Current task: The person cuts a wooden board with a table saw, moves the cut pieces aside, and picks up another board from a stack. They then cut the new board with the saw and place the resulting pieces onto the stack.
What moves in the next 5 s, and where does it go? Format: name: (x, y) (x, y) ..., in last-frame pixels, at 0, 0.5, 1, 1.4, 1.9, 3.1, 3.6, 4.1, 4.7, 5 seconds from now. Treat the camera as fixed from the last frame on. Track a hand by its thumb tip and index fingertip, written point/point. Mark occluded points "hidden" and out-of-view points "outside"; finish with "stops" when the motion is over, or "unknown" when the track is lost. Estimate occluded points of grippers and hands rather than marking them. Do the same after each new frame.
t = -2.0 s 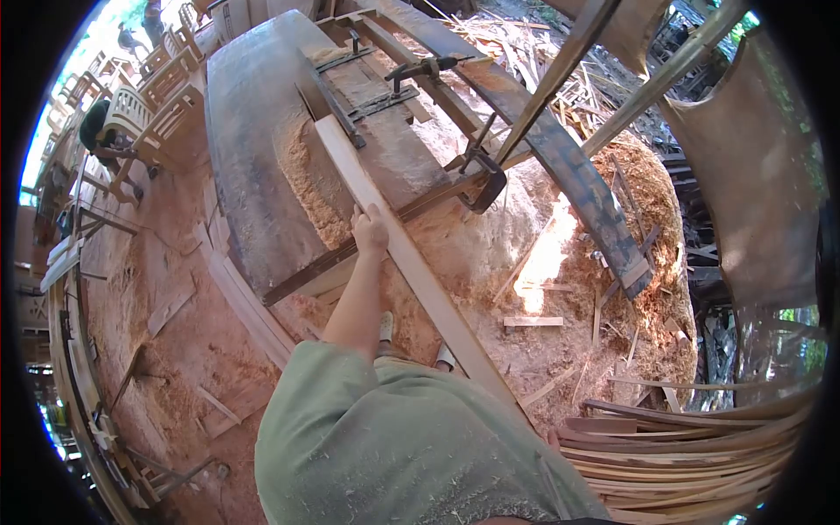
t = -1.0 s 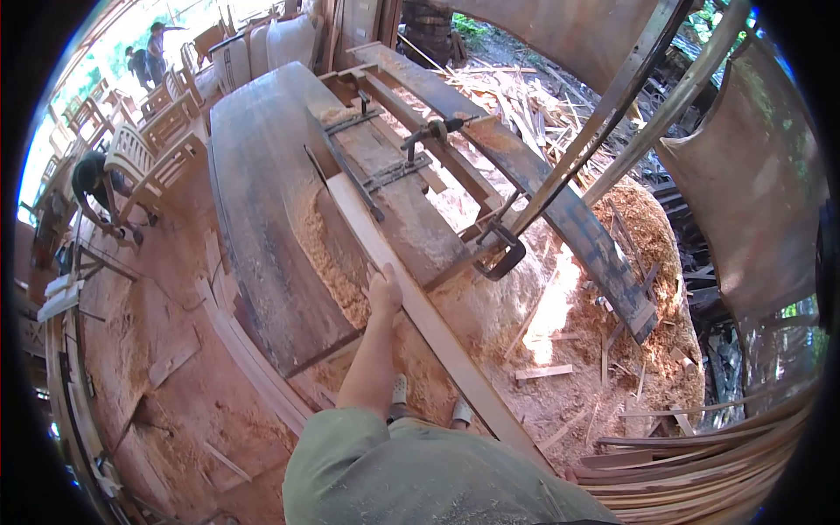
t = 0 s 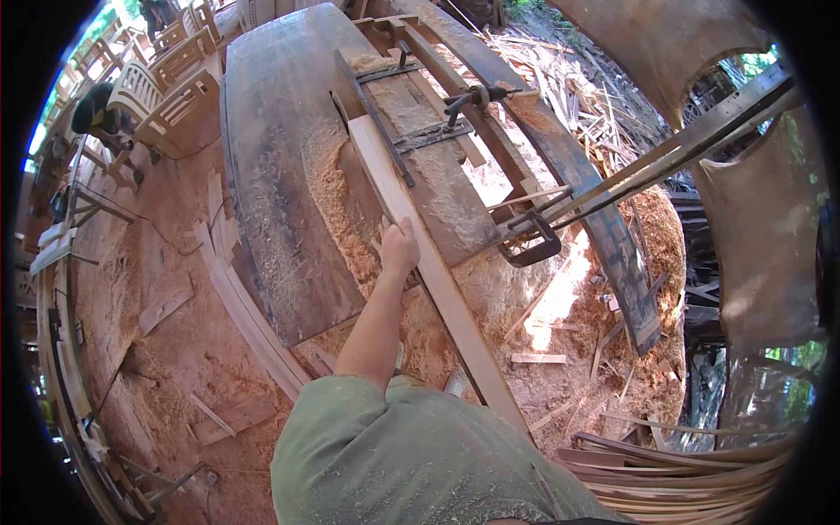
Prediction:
thick wooden board: (429, 262) (425, 251) (421, 235) (418, 227) (413, 218) (411, 232) (404, 206) (405, 196) (389, 177) (385, 167)
left hand: (405, 219)/(398, 224) (399, 206)/(396, 214) (393, 192)/(388, 203) (388, 181)/(381, 194) (382, 167)/(374, 179) (439, 239)/(395, 235) (431, 227)/(390, 224) unknown
right hand: (563, 436)/(541, 436) (559, 429)/(537, 430) (555, 421)/(534, 422) (553, 416)/(533, 418) (551, 417)/(531, 419) (529, 416)/(512, 409) (533, 399)/(514, 397) (530, 389)/(510, 388) (520, 372)/(499, 372) (517, 367)/(496, 366)

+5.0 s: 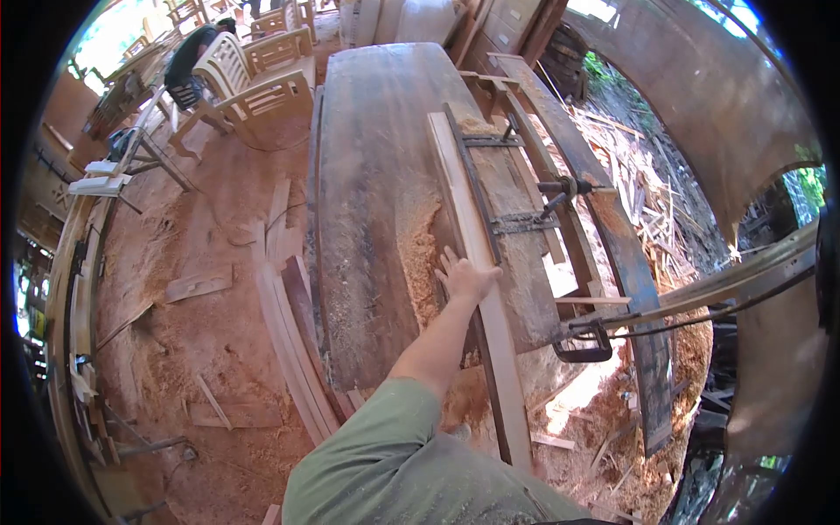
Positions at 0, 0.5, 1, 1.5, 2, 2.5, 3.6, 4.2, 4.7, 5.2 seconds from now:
thick wooden board: (475, 244) (480, 268) (476, 263) (477, 251) (478, 248) (472, 235) (469, 223) (464, 205) (461, 198) (461, 194)
left hand: (498, 272)/(461, 263) (488, 288)/(463, 281) (492, 323)/(471, 317) (493, 314)/(478, 314) unknown
right hand: (540, 452)/(521, 447) (531, 448)/(513, 441) (525, 439)/(507, 434) (534, 426)/(515, 419) (530, 416)/(513, 410) (527, 404)/(514, 401) (521, 375)/(502, 370) (517, 359)/(498, 353) (513, 347)/(495, 341) (516, 342)/(498, 340)

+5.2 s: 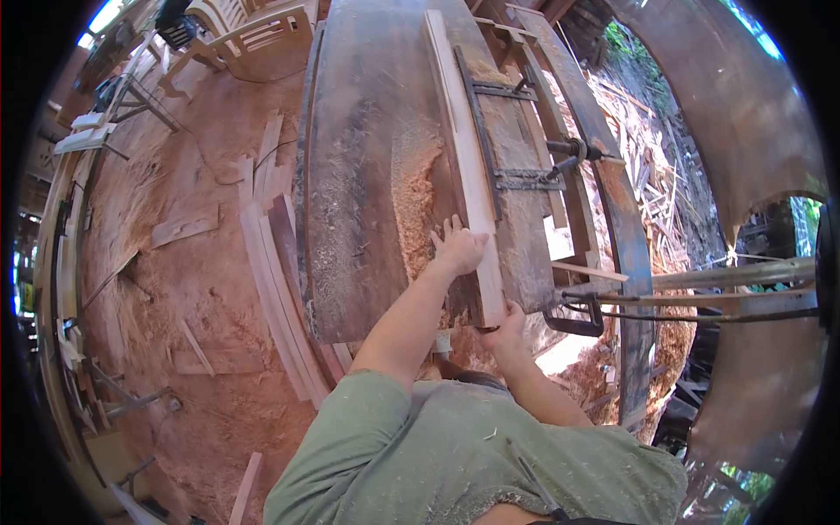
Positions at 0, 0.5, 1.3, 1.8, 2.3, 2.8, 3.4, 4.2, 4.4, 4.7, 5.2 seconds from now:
thick wooden board: (466, 142) (468, 146) (463, 132) (463, 135) (461, 130) (459, 126) (456, 119) (454, 105) (453, 100) (455, 93) (467, 98)
left hand: (483, 236)/(467, 232) (484, 236)/(469, 232) (480, 216)/(466, 214) (475, 257)/(462, 235) (478, 276)/(466, 250) (475, 263)/(469, 244) (472, 248)/(471, 237) (469, 226)/(463, 207) (469, 222)/(462, 203) (469, 216)/(462, 197) (464, 211)/(454, 215)
right hand: (509, 306)/(489, 301) (499, 315)/(489, 331) (495, 293)/(489, 311) (491, 276)/(488, 292) (491, 262)/(488, 280) (489, 248)/(486, 264) (487, 234)/(484, 248) (481, 214)/(478, 227) (480, 211)/(476, 221) (479, 205)/(471, 213) (507, 251)/(504, 255)

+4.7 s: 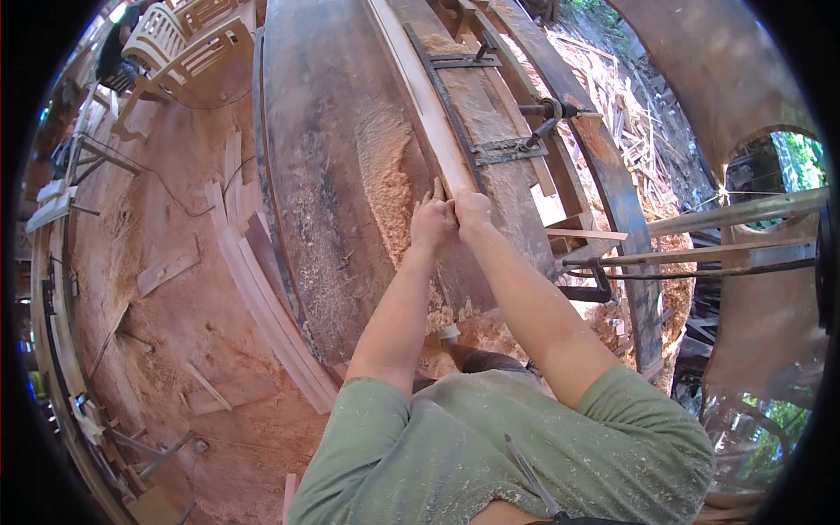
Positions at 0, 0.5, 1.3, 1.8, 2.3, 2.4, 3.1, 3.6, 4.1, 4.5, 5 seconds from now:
thick wooden board: (413, 74) (430, 76) (418, 77) (413, 80) (413, 83) (413, 85) (415, 93) (418, 92) (416, 88) (414, 80) (402, 55)
left hand: (452, 202)/(441, 182) (447, 198)/(436, 203) (449, 199)/(443, 203) (434, 185)/(424, 189) (279, 224)/(284, 240) stops
right hand: (460, 189)/(454, 198) (499, 232)/(497, 236) (474, 187)/(465, 166) (465, 170)/(459, 160) (461, 173)/(454, 148) (460, 171)/(453, 145) (452, 148)/(448, 137) (450, 142)/(445, 126) (449, 142)/(442, 118) (445, 131)/(439, 109) (434, 103)/(437, 104)

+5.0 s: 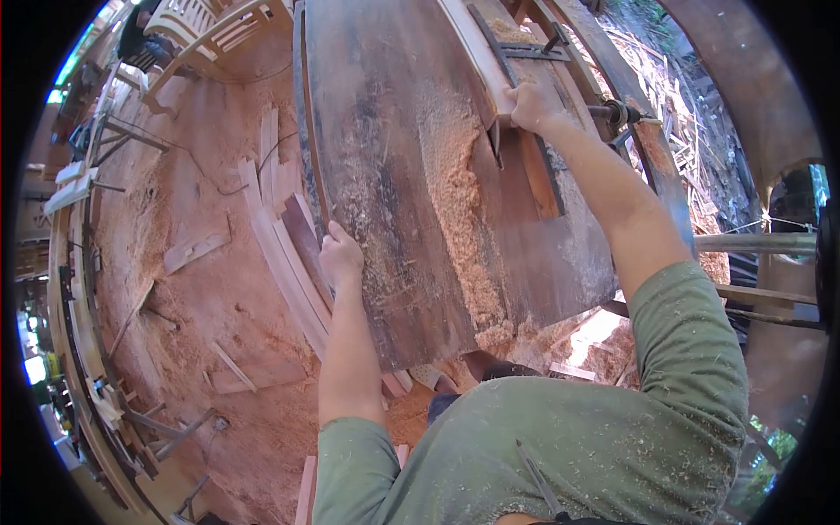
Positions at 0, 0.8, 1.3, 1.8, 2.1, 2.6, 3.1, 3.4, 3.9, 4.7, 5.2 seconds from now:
thick wooden board: (471, 39) outside outside outside (383, 18) (383, 42) (382, 38) (379, 40) (385, 67) stops
thin wooden slat: hidden (447, 8) (371, 1) (335, 21) (335, 21) (335, 21) (341, 24) (320, 131) (323, 322) (591, 281) (593, 364)
left hand: (332, 221)/(335, 240) (333, 222)/(340, 243) (333, 223)/(342, 245) (332, 220)/(342, 241) (331, 220)/(340, 239) (308, 179)/(307, 189) (334, 122)/(312, 119) (324, 284)/(310, 267) (384, 478)/(386, 460) (404, 455)/(396, 444) (376, 469)/(374, 458)
right hand: (509, 98)/(510, 99) (472, 21)/(473, 21) (400, 1)/(403, 1) (369, 26)/(378, 26) (344, 114)/(373, 94) (351, 174)/(365, 147) (351, 174)/(362, 150) (342, 180)/(347, 160) (337, 345)/(337, 344) (565, 402)/(551, 385) (687, 303)/(689, 276)

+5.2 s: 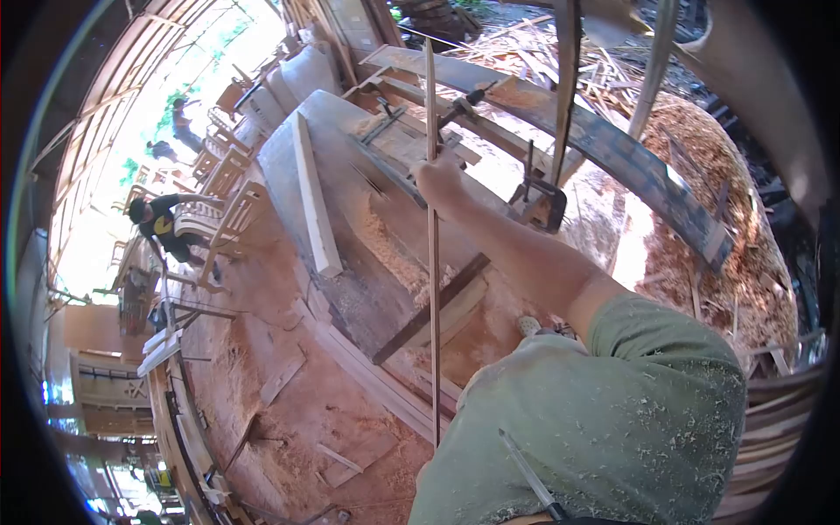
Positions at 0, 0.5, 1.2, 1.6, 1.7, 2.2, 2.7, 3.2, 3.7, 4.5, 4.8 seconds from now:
thin wooden slat: (433, 249) (539, 360) (603, 408) (644, 433) (640, 433) (623, 411) (676, 342) (664, 232) (645, 187) (674, 196) (674, 196)
left hand: (414, 455)/(420, 453) (360, 448)/(367, 446) (348, 402)/(368, 389) (407, 385)/(431, 366) (415, 378)/(438, 356) (530, 411)/(578, 409) (641, 319)/(639, 315) (639, 207)/(633, 216) (614, 162)/(609, 166) (569, 344)/(553, 345) (530, 388)/(525, 397)
right hand: (415, 165)/(427, 152) (611, 273)/(591, 274) (686, 379)/(667, 357) (696, 423)/(679, 401) (695, 424)/(681, 404) (688, 405)/(682, 395) (668, 396)/(661, 399) (666, 450)/(657, 453) (665, 428)/(661, 431) (747, 339)/(741, 345) (818, 316)/(812, 329)

